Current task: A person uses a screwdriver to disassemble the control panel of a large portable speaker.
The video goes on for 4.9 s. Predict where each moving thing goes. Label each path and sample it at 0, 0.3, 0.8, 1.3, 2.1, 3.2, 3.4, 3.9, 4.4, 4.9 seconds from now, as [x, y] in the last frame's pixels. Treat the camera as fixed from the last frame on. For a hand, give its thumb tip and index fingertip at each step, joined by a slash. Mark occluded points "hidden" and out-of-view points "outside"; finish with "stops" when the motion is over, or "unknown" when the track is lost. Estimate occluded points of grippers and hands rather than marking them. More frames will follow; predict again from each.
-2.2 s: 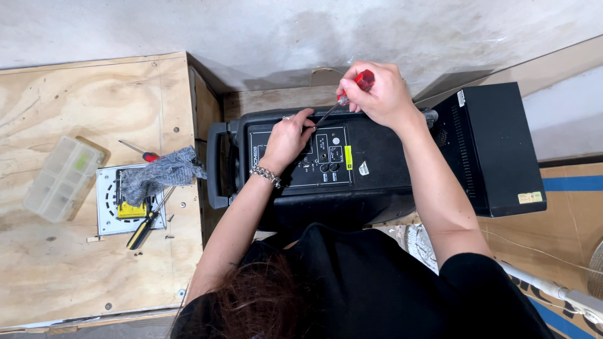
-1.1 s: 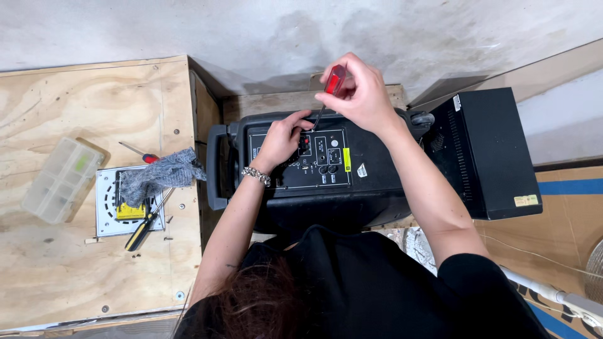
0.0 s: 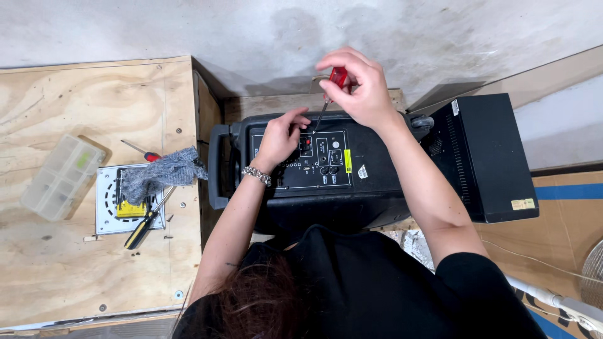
large red-handled screwdriver: [331, 93] [328, 94] [330, 97] [321, 97] [315, 92] [326, 92] [328, 99] [324, 93] [320, 94] [324, 89]
right hand: [322, 80]/[318, 70] [336, 82]/[318, 61] [323, 83]/[324, 81] [306, 99]/[327, 85] [302, 95]/[310, 79] [312, 91]/[325, 85] [323, 102]/[311, 92] [311, 95]/[308, 74] [309, 89]/[317, 84] [317, 85]/[328, 93]

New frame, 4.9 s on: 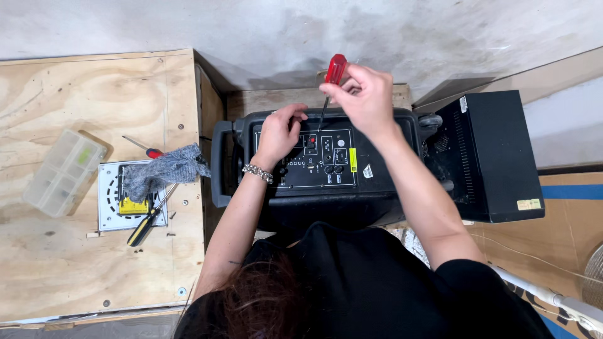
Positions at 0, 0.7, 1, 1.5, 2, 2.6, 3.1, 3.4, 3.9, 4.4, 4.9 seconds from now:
large red-handled screwdriver: [331, 88] [325, 96] [326, 101] [326, 104] [329, 100] [325, 97] [328, 101] [327, 104] [329, 102] [329, 103] [354, 83]
left hand: [294, 121]/[307, 109] [295, 122]/[306, 109] [292, 122]/[305, 109] [292, 122]/[305, 110] [292, 123]/[305, 110] [293, 123]/[306, 110] [293, 123]/[305, 110] [294, 123]/[306, 110] [294, 122]/[306, 109] [293, 122]/[306, 110] [288, 140]/[300, 128]
right hand: [323, 84]/[335, 92] [315, 94]/[324, 86] [327, 107]/[310, 85] [324, 108]/[310, 94] [315, 102]/[308, 83] [321, 103]/[312, 61] [316, 101]/[318, 86] [322, 116]/[315, 102] [331, 107]/[319, 84] [320, 113]/[320, 101] [334, 86]/[341, 89]

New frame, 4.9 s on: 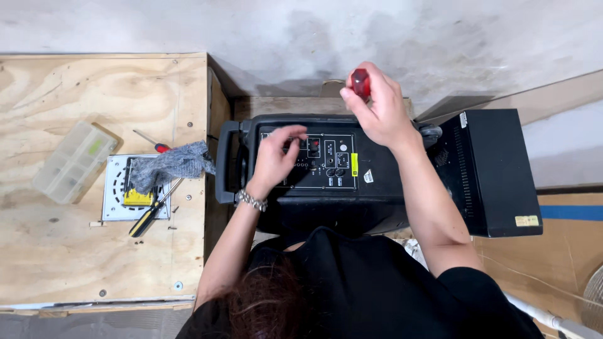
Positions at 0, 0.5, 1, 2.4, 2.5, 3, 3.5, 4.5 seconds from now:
large red-handled screwdriver: [361, 87] [270, 150] [205, 190] [334, 128] [361, 119] [369, 126] [380, 129] [373, 130]
left hand: [294, 141]/[307, 130] [294, 214]/[292, 198] [298, 218]/[293, 208] [310, 216]/[304, 191] [314, 215]/[310, 191] [331, 211]/[329, 189] stops
right hand: [342, 89]/[348, 92] [255, 161]/[242, 158] [202, 212]/[196, 207] [319, 135]/[314, 127] [345, 126]/[345, 122] [362, 136]/[359, 134] [356, 137]/[357, 131] [357, 138]/[353, 131]

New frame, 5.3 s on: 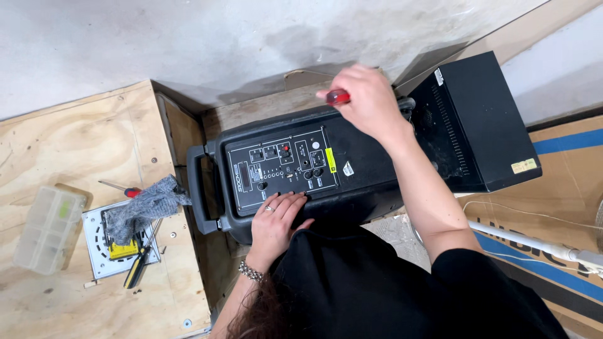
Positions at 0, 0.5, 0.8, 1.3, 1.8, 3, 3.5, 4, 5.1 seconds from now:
large red-handled screwdriver: [345, 96] [348, 71] [348, 69] [333, 76] [332, 77] [331, 81] [335, 79] [347, 83] [334, 88]
left hand: [314, 218]/[306, 198] [314, 218]/[306, 199] [314, 218]/[306, 199] [314, 217]/[306, 199] [315, 217]/[306, 199] [316, 135]/[317, 122] [324, 135]/[322, 122] [321, 135]/[318, 123] [317, 134]/[321, 117]
right hand: [325, 97]/[336, 99] [336, 79]/[334, 70] [342, 63]/[340, 58] [325, 71]/[325, 73] [323, 72]/[324, 74] [323, 79]/[324, 77] [326, 77]/[328, 75] [339, 76]/[340, 77] [330, 90]/[330, 76]

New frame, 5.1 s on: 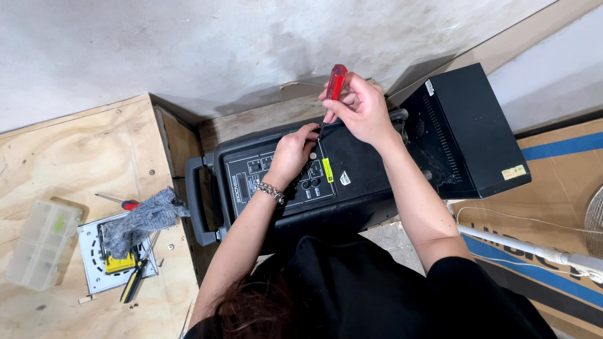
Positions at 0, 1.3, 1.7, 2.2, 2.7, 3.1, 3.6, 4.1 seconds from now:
large red-handled screwdriver: [331, 100] [327, 102] [333, 99] [340, 99] [340, 103] [339, 111] [334, 122] [335, 108]
right hand: [327, 101]/[327, 88] [326, 102]/[320, 76] [333, 97]/[331, 71] [341, 95]/[340, 71] [342, 99]/[338, 77] [343, 113]/[334, 87] [340, 125]/[329, 104] [326, 112]/[339, 94]

